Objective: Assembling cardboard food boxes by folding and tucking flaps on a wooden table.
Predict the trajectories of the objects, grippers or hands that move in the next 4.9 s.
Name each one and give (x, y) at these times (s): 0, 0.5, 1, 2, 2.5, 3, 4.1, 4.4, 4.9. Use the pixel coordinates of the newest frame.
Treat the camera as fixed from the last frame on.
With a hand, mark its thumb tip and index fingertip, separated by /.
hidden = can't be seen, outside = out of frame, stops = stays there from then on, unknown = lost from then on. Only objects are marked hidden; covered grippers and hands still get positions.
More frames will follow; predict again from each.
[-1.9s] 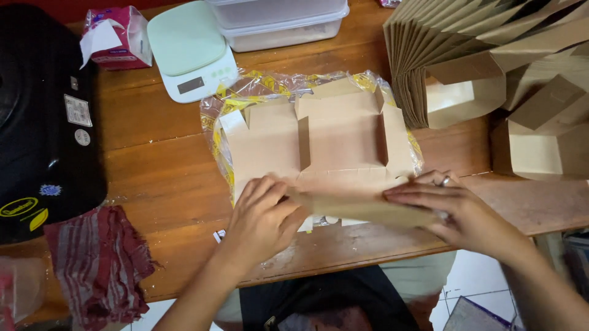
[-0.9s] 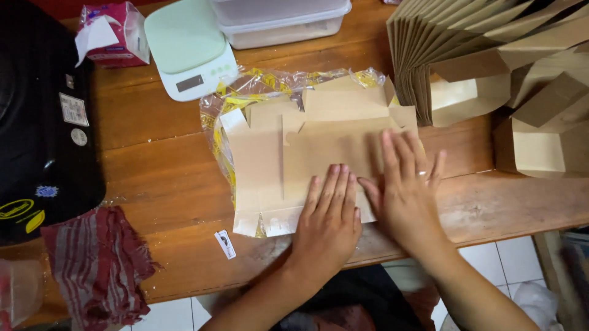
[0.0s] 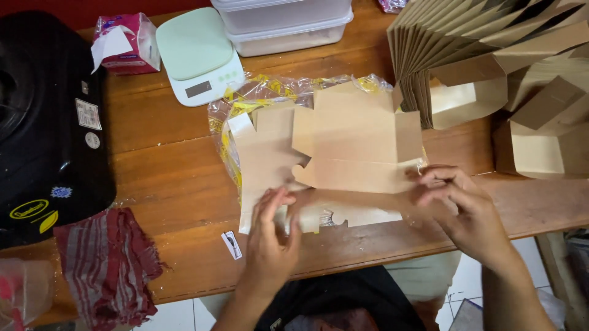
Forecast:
brown cardboard food box: (355, 156) (355, 187) (357, 147) (337, 136) (335, 135) (336, 135) (339, 137) (353, 139) (335, 188)
left hand: (296, 215)/(283, 190) (284, 214)/(309, 189) (308, 189)/(303, 180) (329, 192)/(334, 166) (324, 185)/(324, 173) (326, 176)/(318, 160) (298, 184)/(268, 149) (268, 196)/(267, 178) (290, 193)/(264, 159)
right hand: (426, 205)/(420, 205) (416, 202)/(380, 193) (399, 179)/(418, 178) (344, 183)/(345, 157) (372, 191)/(371, 153) (374, 181)/(355, 166) (395, 162)/(410, 123) (412, 171)/(443, 135) (405, 195)/(391, 197)

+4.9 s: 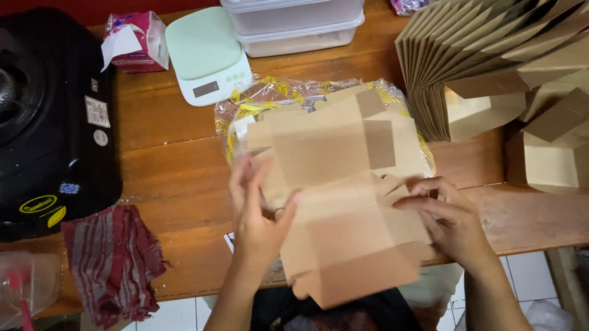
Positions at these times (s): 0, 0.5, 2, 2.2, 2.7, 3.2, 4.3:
brown cardboard food box: (341, 195) (345, 193) (340, 165) (337, 162) (334, 163) (340, 156) (338, 155)
left hand: (295, 199)/(270, 164) (293, 165)/(283, 149) (311, 188)/(303, 165) (364, 222)/(353, 193) (346, 201)/(350, 183) (322, 159)/(318, 126) (330, 187)/(325, 161)
right hand: (412, 204)/(398, 206) (392, 142)/(405, 125) (380, 176)/(414, 137) (361, 194)/(366, 171) (371, 197)/(367, 169) (371, 137)/(374, 86) (345, 177)/(350, 155)

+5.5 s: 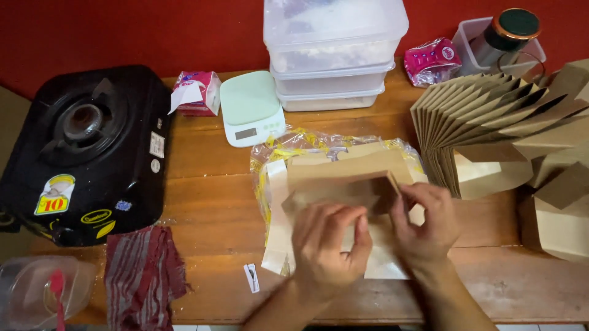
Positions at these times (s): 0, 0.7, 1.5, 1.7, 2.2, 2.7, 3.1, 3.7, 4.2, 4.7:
left hand: (360, 216)/(362, 212) (372, 209)/(366, 200) (376, 213)/(377, 211) (377, 218)/(376, 216) (373, 214)/(377, 216) (375, 213)/(376, 212) (370, 213)/(372, 209) (379, 219)/(375, 213) (375, 220)/(381, 213) (370, 217)/(385, 200)
right hand: (399, 194)/(407, 187) (379, 221)/(395, 203) (407, 201)/(400, 201) (409, 205)/(401, 201) (411, 204)/(404, 201) (395, 211)/(387, 205) (390, 213)/(385, 203) (393, 214)/(394, 211) (396, 219)/(396, 217) (401, 204)/(403, 213)

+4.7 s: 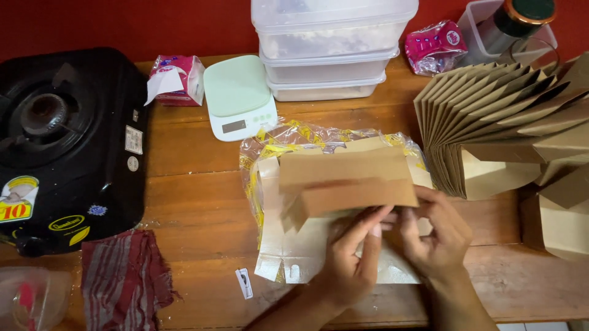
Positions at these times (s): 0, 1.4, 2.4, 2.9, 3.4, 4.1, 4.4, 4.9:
brown cardboard food box: (348, 191) (370, 185) (358, 173) (357, 172) (361, 173) (355, 168) stops
left hand: (378, 226)/(394, 207) (352, 211)/(352, 206) (357, 222)/(359, 222) (363, 226)/(360, 219) (355, 222)/(354, 218) (354, 216)/(352, 211) (352, 211)/(349, 206) (359, 217)/(354, 212)
right hand: (408, 208)/(409, 216) (392, 257)/(396, 233) (378, 226)/(386, 221) (375, 229)/(383, 224) (374, 231)/(383, 226) (370, 221)/(381, 222) (376, 218)/(377, 217) (375, 219)/(377, 217)

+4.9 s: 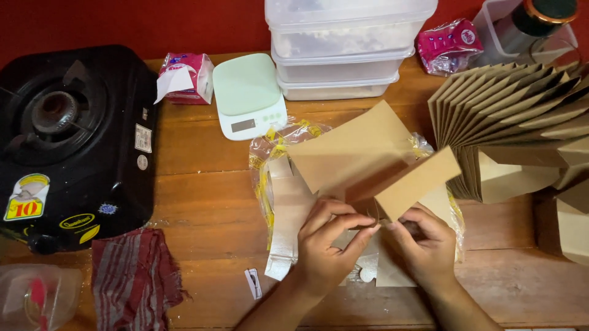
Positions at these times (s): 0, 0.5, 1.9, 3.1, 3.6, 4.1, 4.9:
brown cardboard food box: (373, 170) (375, 183) (376, 186) (365, 207) (347, 193) (368, 183) (387, 187)
left hand: (376, 222)/(371, 217) (392, 244)/(371, 206) (370, 235)/(363, 197) (278, 208)/(281, 168) (377, 235)/(370, 214) (395, 241)/(399, 234) (363, 223)/(363, 220)
right hand: (388, 223)/(390, 221) (382, 242)/(387, 235) (387, 227)/(391, 222) (441, 266)/(463, 209) (392, 195)/(404, 192) (406, 204)/(413, 211) (387, 223)/(388, 211)

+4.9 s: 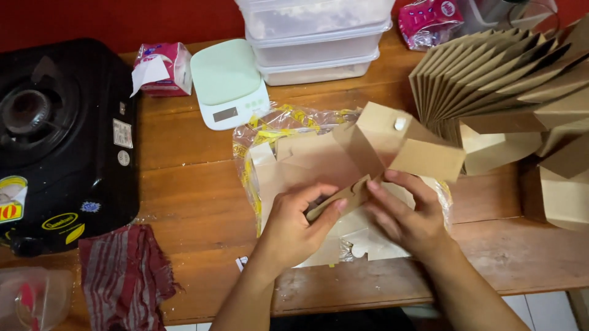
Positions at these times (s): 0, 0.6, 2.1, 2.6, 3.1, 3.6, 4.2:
brown cardboard food box: (368, 164) (359, 161) (311, 149) (282, 165) (309, 156) (313, 151) (306, 174)
left hand: (345, 200)/(345, 197) (331, 199)/(333, 193) (341, 200)/(328, 167) (327, 198)/(325, 179) (354, 192)/(351, 169) (356, 193)/(347, 172) (353, 191)/(355, 183)
right hand: (371, 200)/(371, 188) (363, 219)/(349, 204) (327, 218)/(346, 166) (378, 219)/(365, 180) (367, 198)/(383, 191) (367, 183)/(387, 184) (385, 188)/(371, 172)

